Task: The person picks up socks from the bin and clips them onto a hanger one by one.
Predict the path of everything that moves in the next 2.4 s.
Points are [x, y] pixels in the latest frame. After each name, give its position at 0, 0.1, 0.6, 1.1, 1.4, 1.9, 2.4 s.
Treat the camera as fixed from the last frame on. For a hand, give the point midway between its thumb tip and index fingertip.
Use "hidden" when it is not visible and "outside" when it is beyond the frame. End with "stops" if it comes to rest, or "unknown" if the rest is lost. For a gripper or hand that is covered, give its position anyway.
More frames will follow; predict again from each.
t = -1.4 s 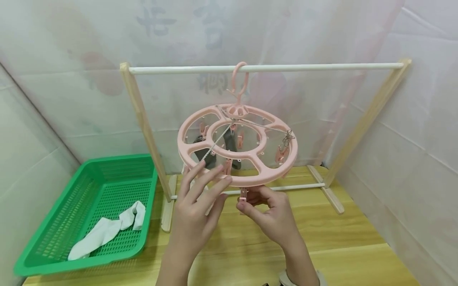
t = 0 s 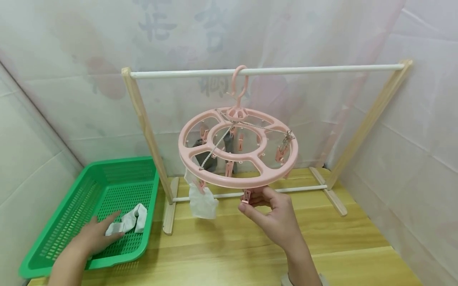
white sock: [111, 230] [112, 231] [110, 245] [116, 246] [115, 240] [120, 227] hidden
left hand: [127, 223] [128, 225] [123, 232] [122, 237] [124, 230] [128, 208] unknown

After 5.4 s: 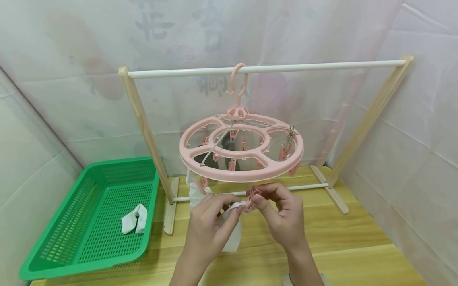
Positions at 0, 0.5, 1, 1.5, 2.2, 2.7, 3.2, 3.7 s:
white sock: [233, 228] [238, 231] [254, 230] [236, 230] stops
left hand: [249, 207] [249, 207] [246, 205] [266, 185] [257, 188] [236, 187] [227, 185] unknown
right hand: [261, 195] [260, 195] [256, 198] [253, 199] [257, 195] [290, 185] [289, 178] unknown

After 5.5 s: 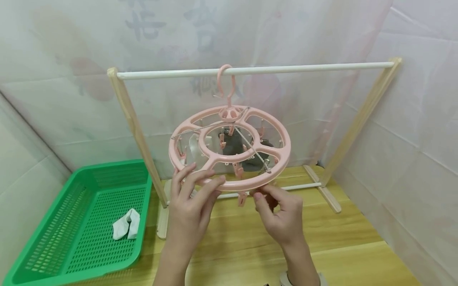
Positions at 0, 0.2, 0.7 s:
right hand: [261, 194] [250, 196] unknown

